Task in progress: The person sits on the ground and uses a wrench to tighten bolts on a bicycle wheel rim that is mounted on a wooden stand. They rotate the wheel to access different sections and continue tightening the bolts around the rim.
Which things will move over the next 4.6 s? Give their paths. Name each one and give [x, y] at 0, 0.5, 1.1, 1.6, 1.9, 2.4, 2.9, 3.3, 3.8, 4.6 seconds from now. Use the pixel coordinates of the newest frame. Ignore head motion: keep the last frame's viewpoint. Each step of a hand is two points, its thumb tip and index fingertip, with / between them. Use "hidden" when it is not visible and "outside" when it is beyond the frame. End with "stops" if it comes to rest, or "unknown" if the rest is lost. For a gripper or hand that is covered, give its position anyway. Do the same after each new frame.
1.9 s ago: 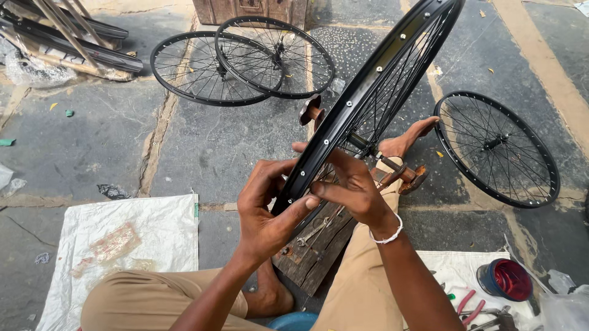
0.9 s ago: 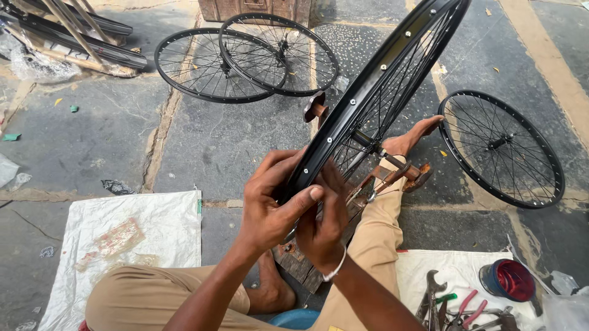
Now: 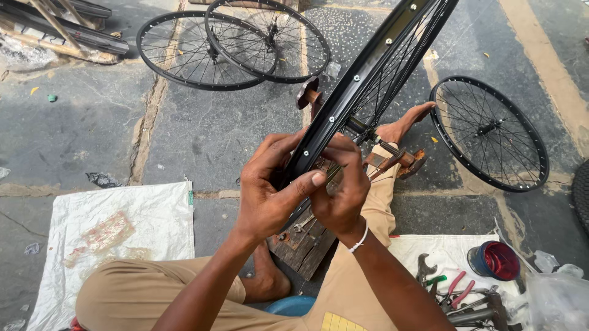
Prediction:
black spoked bicycle wheel: [366, 97] [360, 97] [369, 99] [370, 96] [374, 101] [323, 156] [292, 169] [281, 179] stops
small round metal spoke wrench: hidden [316, 162] hidden hidden hidden [346, 221] [304, 228] stops
left hand: [319, 179]/[304, 132] [316, 175]/[298, 146] [320, 175]/[306, 147] [321, 170]/[304, 134] [329, 158]/[315, 120] [242, 201]/[255, 196] [246, 235]/[251, 239] [256, 225]/[266, 238] [254, 230]/[266, 241] [282, 239]/[271, 228]
right hand: [310, 173]/[325, 150] [319, 169]/[304, 135] [322, 162]/[304, 137] [306, 161]/[326, 140] [321, 145]/[333, 129] [340, 226]/[343, 222] [302, 234]/[306, 226] stops

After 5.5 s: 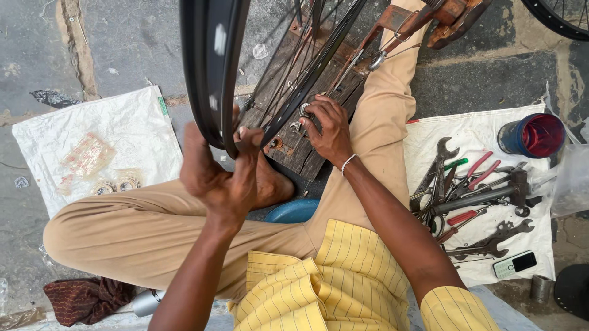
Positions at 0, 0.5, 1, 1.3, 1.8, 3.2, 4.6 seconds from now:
black spoked bicycle wheel: [265, 51] [273, 50] [300, 4] outside outside outside outside
small round metal spoke wrench: [305, 110] [306, 111] [274, 127] [274, 120] hidden hidden hidden
left hand: [257, 131]/[237, 120] [275, 142]/[261, 128] [253, 166]/[210, 125] [269, 146]/[221, 85] [313, 123]/[278, 30] [321, 114]/[282, 45] [321, 122]/[284, 45]
right hand: [303, 119]/[307, 111] [304, 120]/[308, 113] [282, 140]/[281, 124] [266, 132]/[239, 85] [302, 112]/[312, 55] [296, 70]/[319, 19] [324, 78]/[294, 10]

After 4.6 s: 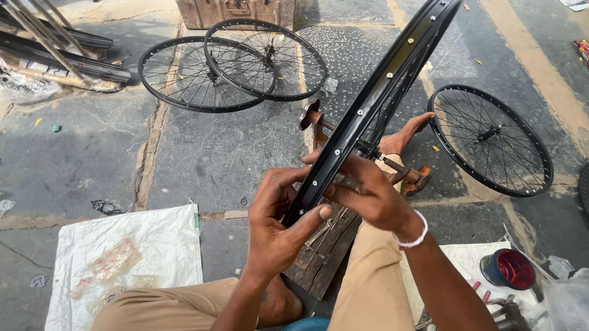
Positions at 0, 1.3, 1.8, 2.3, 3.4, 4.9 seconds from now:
black spoked bicycle wheel: [373, 115] [366, 113] [364, 113] [353, 148] [280, 188] [291, 182]
small round metal spoke wrench: hidden hidden hidden [368, 184] [305, 234] [300, 236]
left hand: [327, 209]/[309, 173] [324, 207]/[309, 175] [320, 207]/[307, 158] [305, 166]/[301, 137] [259, 237]/[264, 246] [260, 229]/[252, 225]
right hand: [327, 191]/[313, 161] [324, 191]/[314, 167] [304, 198]/[322, 177] [360, 195]/[366, 190] [301, 241]/[305, 234] [301, 243]/[304, 237]

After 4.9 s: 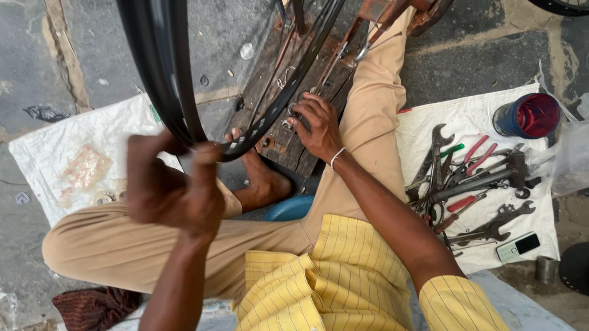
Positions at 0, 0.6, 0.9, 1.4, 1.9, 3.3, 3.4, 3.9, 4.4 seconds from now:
black spoked bicycle wheel: [235, 51] [244, 51] [243, 52] [255, 47] outside outside outside hidden outside
small round metal spoke wrench: [294, 109] [298, 108] [296, 109] [296, 117] [263, 132] hidden hidden hidden hidden
left hand: [199, 142]/[186, 137] [232, 124]/[204, 110] [262, 146]/[250, 131] [226, 164]/[212, 149] [250, 159]/[190, 101] [267, 155]/[229, 90] [264, 158]/[233, 91] [293, 146]/[216, 31] [282, 116]/[251, 88]
right hand: [294, 119]/[298, 110] [295, 119]/[300, 110] [293, 120]/[298, 111] [292, 124]/[297, 114] [257, 145]/[230, 99] [245, 94]/[243, 47] [257, 107]/[267, 66] [302, 130]/[294, 104] [285, 35]/outside

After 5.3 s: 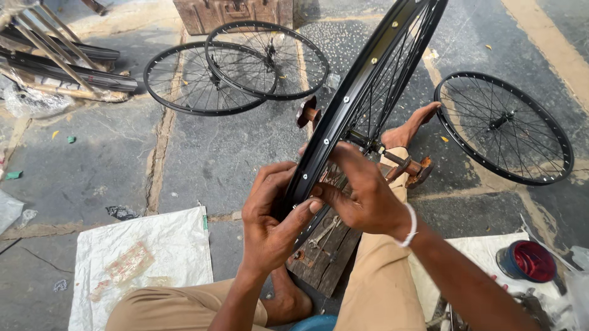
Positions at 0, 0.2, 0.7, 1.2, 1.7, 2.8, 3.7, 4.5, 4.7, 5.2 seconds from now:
black spoked bicycle wheel: [364, 106] [358, 105] [361, 114] [367, 110] [368, 108] [365, 112] [360, 128] [360, 147] stops
small round metal spoke wrench: hidden hidden hidden hidden hidden hidden [376, 168] [340, 237] stops
left hand: [318, 202]/[307, 173] [314, 202]/[301, 173] [321, 208]/[310, 160] [327, 209]/[311, 180] [324, 210]/[308, 168] [320, 208]/[307, 176] [286, 209]/[292, 176] [295, 216]/[290, 218] [300, 215]/[287, 225] [299, 214]/[286, 226]
right hand: [313, 189]/[311, 161] [314, 189]/[305, 167] [314, 199]/[323, 177] [332, 191]/[311, 163] [324, 178]/[328, 161] [321, 193]/[309, 163] [368, 191]/[376, 179] [337, 240]/[340, 242] stops

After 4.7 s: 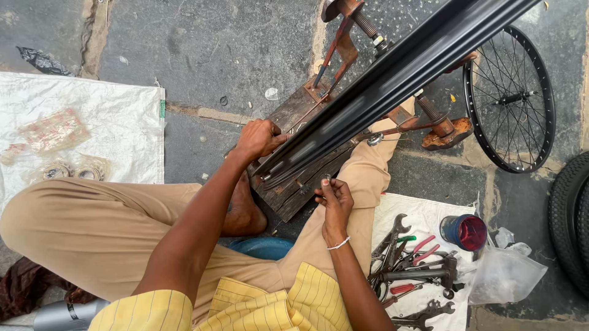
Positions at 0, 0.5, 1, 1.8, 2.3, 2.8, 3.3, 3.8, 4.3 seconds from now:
black spoked bicycle wheel: [391, 78] [393, 77] [391, 76] [387, 82] [382, 81] [386, 86] [379, 85] [376, 84] [508, 87]
small round metal spoke wrench: [328, 180] [327, 179] [317, 180] [279, 194] [286, 221] [275, 208] [279, 191] [291, 204] [415, 147]
left hand: [292, 140]/[273, 146] [291, 138]/[272, 146] [291, 138]/[275, 146] [293, 139]/[273, 148] [289, 137]/[275, 143] [284, 135]/[274, 140] [289, 132]/[274, 145] [287, 131]/[277, 139] [348, 174]/[355, 94]
right hand: [325, 182]/[327, 184] [324, 181]/[325, 182] [312, 183]/[315, 182] [273, 184]/[282, 183] [261, 205]/[287, 214] [258, 189]/[280, 205] [276, 182]/[285, 184] [279, 196]/[292, 193] [396, 163]/[422, 128]

